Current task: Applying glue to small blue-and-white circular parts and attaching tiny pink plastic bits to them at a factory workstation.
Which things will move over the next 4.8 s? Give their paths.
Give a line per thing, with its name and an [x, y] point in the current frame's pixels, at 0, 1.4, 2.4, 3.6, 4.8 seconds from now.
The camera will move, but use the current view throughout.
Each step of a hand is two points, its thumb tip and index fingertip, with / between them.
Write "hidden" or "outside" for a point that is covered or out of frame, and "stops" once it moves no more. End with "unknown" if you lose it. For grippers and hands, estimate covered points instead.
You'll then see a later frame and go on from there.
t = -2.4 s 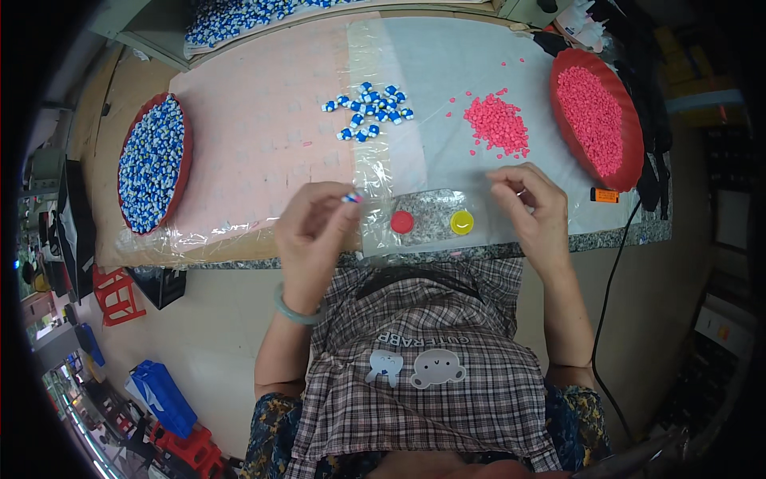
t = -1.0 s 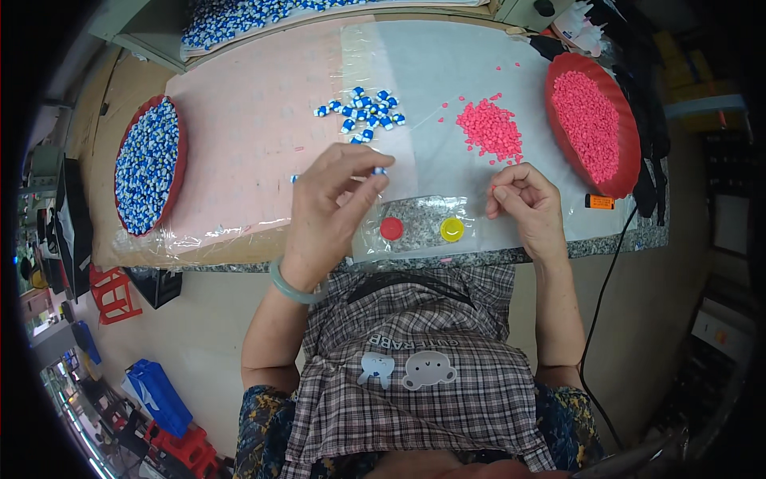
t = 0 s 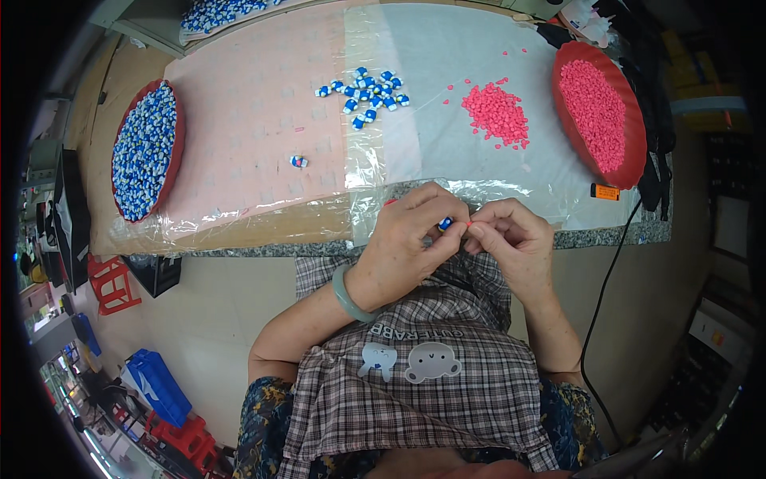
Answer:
left hand: [461, 227]/[464, 219] [432, 226]/[443, 204] [430, 235]/[446, 226] [443, 233]/[449, 214] [433, 232]/[431, 210]
right hand: [472, 228]/[473, 218] [476, 216]/[477, 219] [475, 214]/[478, 219] [463, 221]/[461, 227] [462, 227]/[461, 215]

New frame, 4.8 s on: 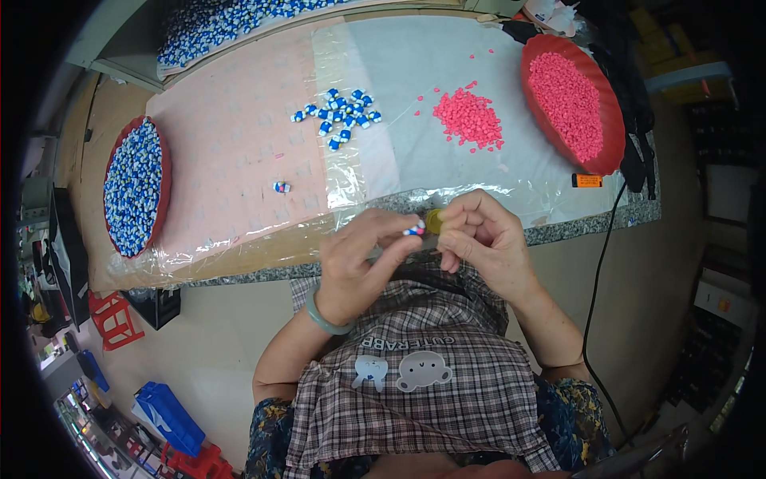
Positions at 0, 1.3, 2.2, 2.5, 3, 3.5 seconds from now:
blue-and-white toy part: [414, 230] [241, 184] stops
blue-and-white toy part: [334, 143] hidden hidden hidden hidden [426, 215]
left hand: [416, 241]/[411, 220] [340, 148]/[341, 132] [448, 226]/[448, 215] [448, 228]/[453, 219] [446, 226]/[448, 218] [418, 216]/[433, 202]
right hand: [443, 233]/[442, 221] [498, 154]/[501, 152] [468, 224]/[469, 219] [460, 219]/[461, 215] [460, 219]/[459, 217] [462, 219]/[465, 222]

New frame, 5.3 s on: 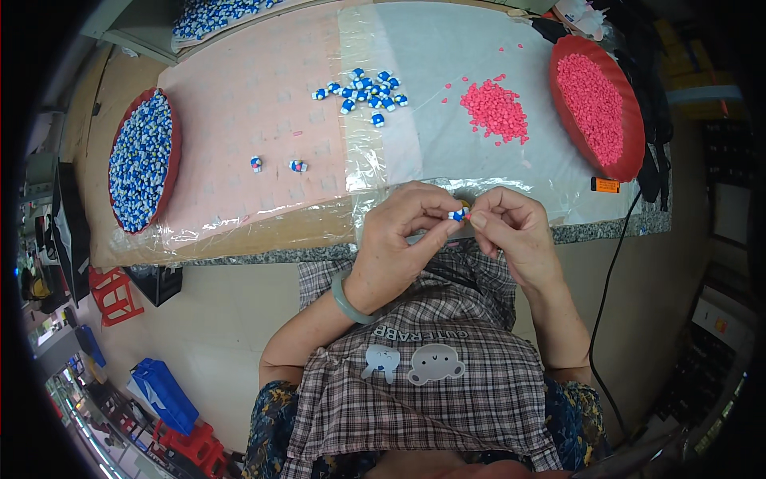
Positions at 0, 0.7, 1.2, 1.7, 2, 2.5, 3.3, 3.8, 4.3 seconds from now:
blue-and-white toy part: [457, 216] [357, 188] [290, 172] [282, 168] stops
blue-and-white toy part: [377, 120] [377, 120] [377, 120] [377, 120] [377, 120] [387, 150] hidden hidden hidden
left hand: [451, 226]/[455, 205] [455, 226]/[456, 214] [293, 178]/[292, 166] [339, 143]/[343, 124] [376, 130]/[373, 116] [387, 160]/[389, 142] [460, 269]/[462, 258] [452, 259]/[451, 251] [456, 258]/[453, 250]
right hand: [474, 213]/[472, 217] [464, 216]/[468, 219] [512, 161]/[514, 151] [506, 155]/[502, 149] [513, 161]/[509, 151] [506, 166]/[508, 158] [470, 266]/[479, 250] [461, 256]/[462, 247] [466, 253]/[465, 250]

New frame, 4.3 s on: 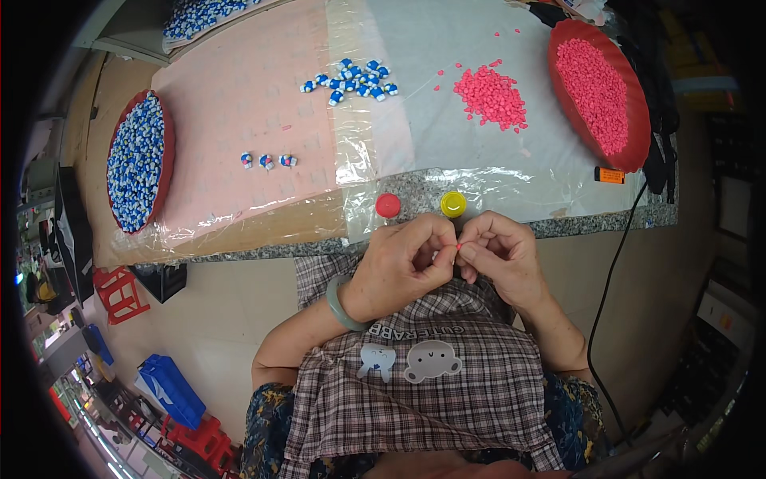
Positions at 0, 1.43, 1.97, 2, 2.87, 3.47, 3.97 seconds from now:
blue-and-white toy part: hidden [434, 226] [449, 219] [450, 219] [447, 219] [335, 167] hidden
tiny pink plastic bit: [460, 244] hidden [468, 226] [466, 226] hidden hidden hidden
left hand: [451, 252]/[447, 243] [424, 235]/[438, 213] [440, 227]/[450, 210] [439, 226]/[449, 209] [443, 229]/[445, 211] [329, 174]/[331, 159] [310, 134]/[314, 114]
right hand: [462, 247]/[461, 243] [473, 207]/[475, 210] [470, 222]/[471, 226] [469, 222]/[469, 225] [455, 222]/[461, 223] [521, 164]/[519, 156] [527, 139]/[529, 132]

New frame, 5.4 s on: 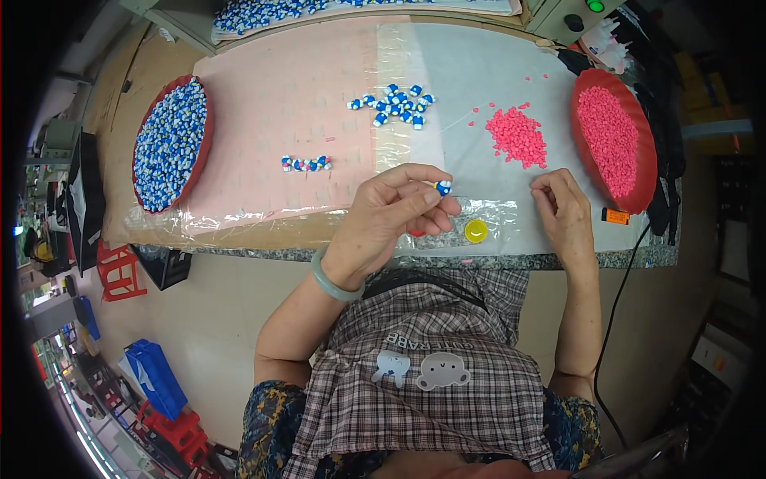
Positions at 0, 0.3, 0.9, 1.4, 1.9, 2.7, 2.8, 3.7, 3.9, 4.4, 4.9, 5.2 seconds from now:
blue-and-white toy part: [443, 188] [443, 190] [472, 221] [482, 239] [478, 236] [477, 232] [466, 226] [462, 241] [467, 241] [475, 230] [474, 234] [477, 237]
tiny pink plastic bit: hidden hidden [518, 221] [499, 242] [498, 237] [510, 232] [498, 237] hidden hidden [488, 237] hidden hidden
left hand: [433, 191]/[448, 179] [430, 191]/[446, 181] [468, 226]/[480, 212] [491, 242]/[494, 236] [489, 240]/[490, 231] [475, 241]/[491, 222] [462, 234]/[479, 210] [456, 232]/[463, 228] [458, 236]/[470, 231] [469, 241]/[477, 221] [471, 243]/[480, 219] [473, 243]/[484, 221]
right hand: [540, 191]/[543, 187] [536, 198]/[538, 196] [522, 222]/[537, 214] [500, 246]/[511, 232] [499, 240]/[502, 234] [510, 232]/[512, 233] [499, 237]/[502, 237] [489, 236]/[491, 240] [492, 237]/[495, 239] [490, 236]/[491, 236] [482, 235]/[484, 233] [480, 235]/[484, 234]

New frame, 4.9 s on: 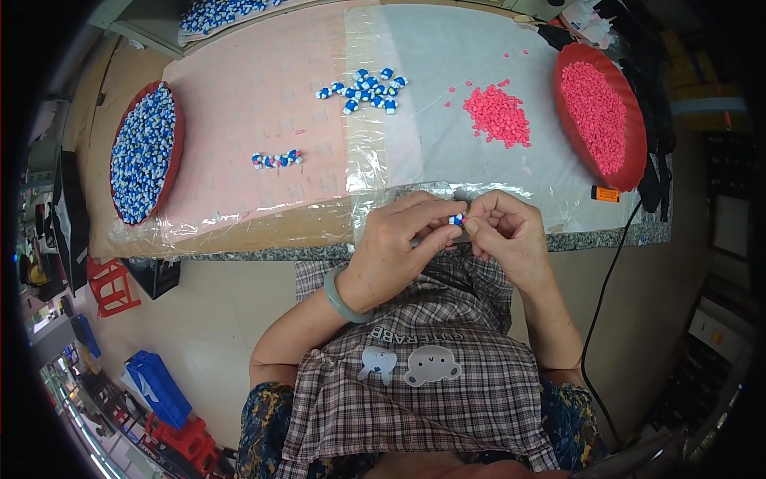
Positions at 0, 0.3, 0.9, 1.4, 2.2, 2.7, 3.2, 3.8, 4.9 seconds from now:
blue-and-white toy part: [456, 220] [459, 224] [288, 153] [311, 111] stops
blue-and-white toy part: [390, 105] [390, 105] [390, 105] hidden hidden [442, 202] [463, 241] [454, 237] [426, 205]
tiny pink plastic bit: hidden hidden hidden hidden hidden [504, 191] [479, 235] [477, 230] hidden
left hand: [453, 230]/[461, 205] [455, 231]/[465, 206] [284, 163]/[291, 144] [380, 124]/[392, 105] [385, 109]/[396, 98] [441, 213]/[442, 192] [469, 241]/[475, 228] [469, 234]/[471, 225] [434, 214]/[435, 197]
right hand: [465, 221]/[467, 219] [463, 221]/[467, 219] [524, 158]/[523, 150] [516, 167]/[519, 163] [520, 176]/[521, 169] [507, 196]/[513, 187] [484, 239]/[490, 226] [476, 232]/[479, 225] [477, 219]/[477, 220]

